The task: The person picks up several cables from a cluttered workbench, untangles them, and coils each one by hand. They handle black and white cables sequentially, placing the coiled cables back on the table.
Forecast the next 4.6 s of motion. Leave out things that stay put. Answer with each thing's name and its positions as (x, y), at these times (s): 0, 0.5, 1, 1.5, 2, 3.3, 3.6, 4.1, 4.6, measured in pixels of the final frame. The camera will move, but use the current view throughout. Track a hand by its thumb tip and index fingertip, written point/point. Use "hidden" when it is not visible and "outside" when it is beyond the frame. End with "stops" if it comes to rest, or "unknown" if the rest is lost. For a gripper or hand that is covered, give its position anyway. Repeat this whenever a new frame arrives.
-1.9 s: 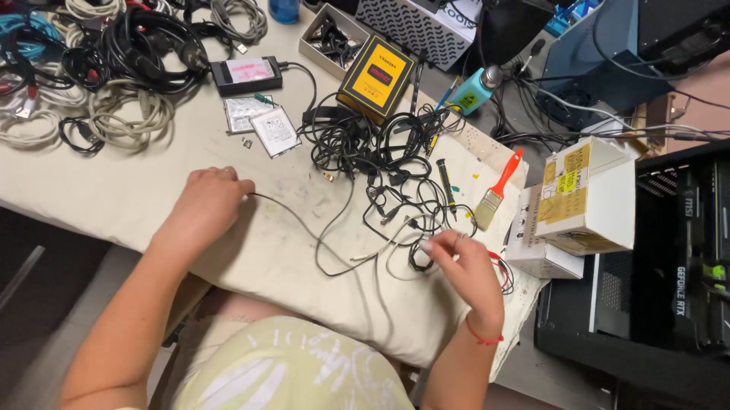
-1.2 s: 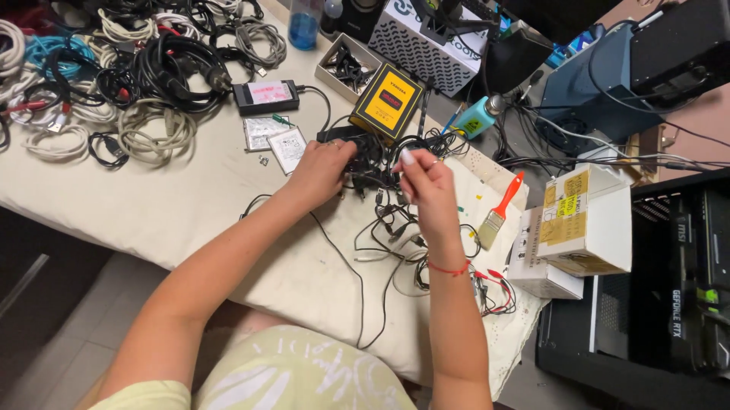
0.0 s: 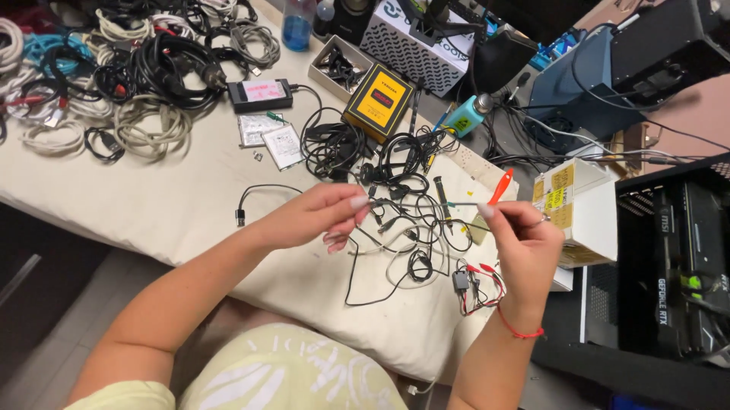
black USB cable: (394, 268) (344, 271) (381, 267) (370, 245) (366, 222) (363, 223) (358, 219) (361, 236) (260, 177)
left hand: (362, 200)/(362, 223) (365, 212)/(388, 209) (357, 272)/(342, 300) (377, 259)/(374, 285) (373, 238)/(372, 238) (378, 253)/(359, 256) (365, 240)/(344, 243) (347, 221)/(312, 243) (237, 144)/(221, 178)
right hand: (485, 204)/(486, 207) (353, 259)/(360, 265) (412, 245)/(425, 249) (371, 227)/(362, 230) (348, 279)/(366, 294) (353, 275)/(355, 287) (394, 266)/(392, 272) (451, 240)/(438, 256) (440, 258)/(416, 272)

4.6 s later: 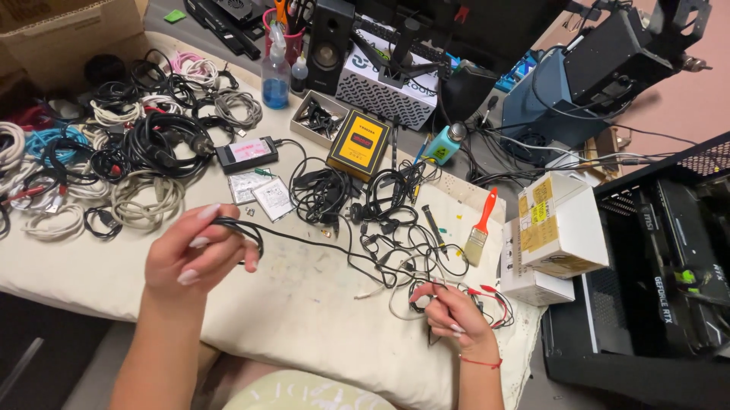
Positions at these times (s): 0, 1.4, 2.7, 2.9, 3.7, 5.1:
black USB cable: (245, 232) (243, 215) (286, 220) (308, 235) (341, 284) (336, 239)
left hand: (217, 209)/(204, 243) (205, 196)/(196, 228) (267, 197)/(258, 228) (281, 219)/(281, 249) (321, 271)/(308, 294) (339, 248)/(341, 258)
right hand: (434, 284)/(412, 301) (376, 318)/(367, 317) (447, 265)/(439, 299) (379, 261)/(366, 281) (380, 261)/(374, 265) (341, 322)/(342, 314)

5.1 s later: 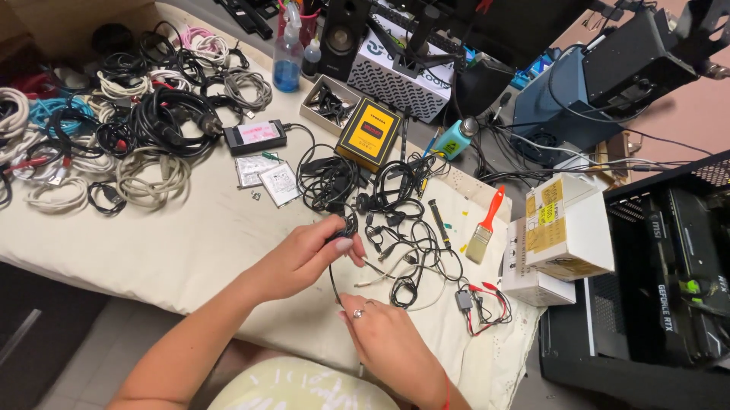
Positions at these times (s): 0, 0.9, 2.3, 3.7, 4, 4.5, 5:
black USB cable: (343, 230) (361, 274) (353, 251) (364, 257) (365, 248) (359, 247) (329, 234)
left hand: (347, 240)/(347, 250) (348, 266)/(347, 291) (349, 243)/(337, 237) (355, 253)/(364, 227) (355, 246)/(362, 227) (351, 237)/(359, 219) (324, 230)/(328, 209)
right hand: (342, 315)/(343, 306) (383, 238)/(392, 224) (354, 255)/(353, 251) (393, 242)/(384, 234) (401, 237)/(399, 231) (357, 257)/(362, 238) (339, 253)/(362, 222)

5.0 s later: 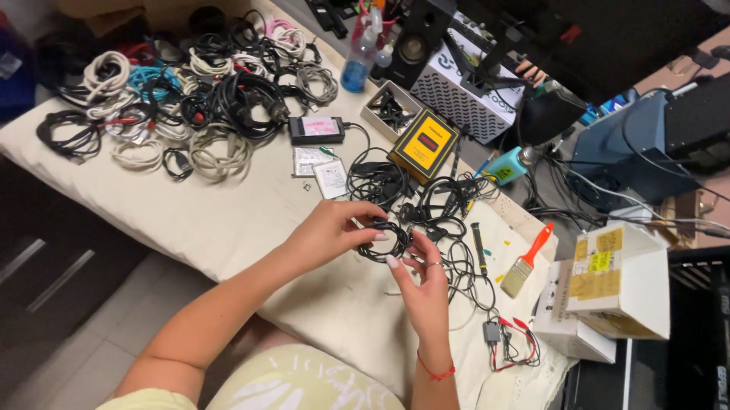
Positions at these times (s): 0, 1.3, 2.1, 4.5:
black USB cable: (382, 240) (293, 71) hidden hidden
small black cable bundle: hidden (418, 239) (420, 242) (203, 122)
left hand: (380, 236)/(387, 216) (309, 81)/(299, 70) (406, 248)/(416, 245) (208, 130)/(209, 122)
right hand: (388, 261)/(413, 234) (367, 286)/(362, 285) (443, 375)/(444, 369) (432, 365)/(436, 364)

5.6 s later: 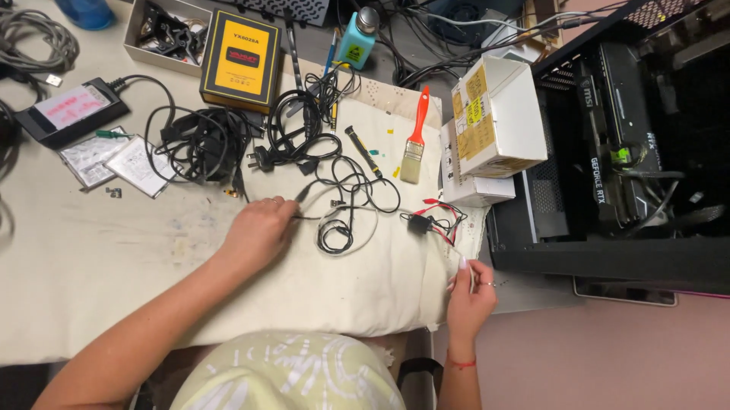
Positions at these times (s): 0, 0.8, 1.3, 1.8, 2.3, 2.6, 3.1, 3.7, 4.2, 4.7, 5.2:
off-white USB cable: (363, 233) (289, 256) (205, 198) (396, 30) (295, 226) (394, 208) (178, 203) (301, 290) (260, 227) (296, 300) (257, 218)
left hand: (288, 220)/(287, 218) (224, 322)/(260, 330) unknown
right hand: (463, 266)/(462, 265) (353, 197)/(347, 190) (412, 192)/(412, 196) (429, 125)/(414, 151) (369, 244)/(370, 246) (621, 118)/(583, 147) (311, 215)/(316, 216) (444, 257)/(441, 263) (266, 300)/(273, 297) (294, 316)/(330, 282) (275, 296)/(283, 294)

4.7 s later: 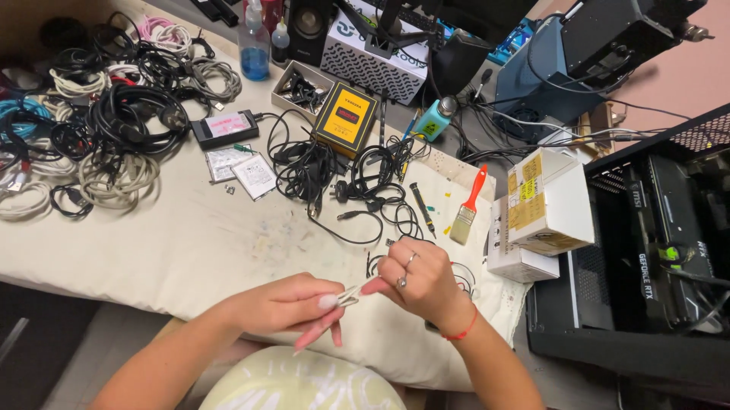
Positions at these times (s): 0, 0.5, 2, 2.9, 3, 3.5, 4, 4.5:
off-white USB cable: (348, 297) (329, 225) (325, 247) (316, 211) (304, 203) (332, 235) (352, 240) (344, 245)
left hand: (333, 297)/(322, 322) (349, 252)/(336, 252) (299, 222)/(303, 248) (302, 202)/(307, 208) (288, 192)/(293, 199) (307, 215)/(320, 233) (328, 222)/(340, 235) (317, 235)/(321, 239)
right hand: (361, 287)/(391, 273) (337, 282)/(342, 284) (348, 218)/(339, 222) (339, 259)/(331, 242) (353, 268)/(342, 257) (396, 244)/(387, 232) (385, 253)/(358, 251) (333, 251)/(336, 245)

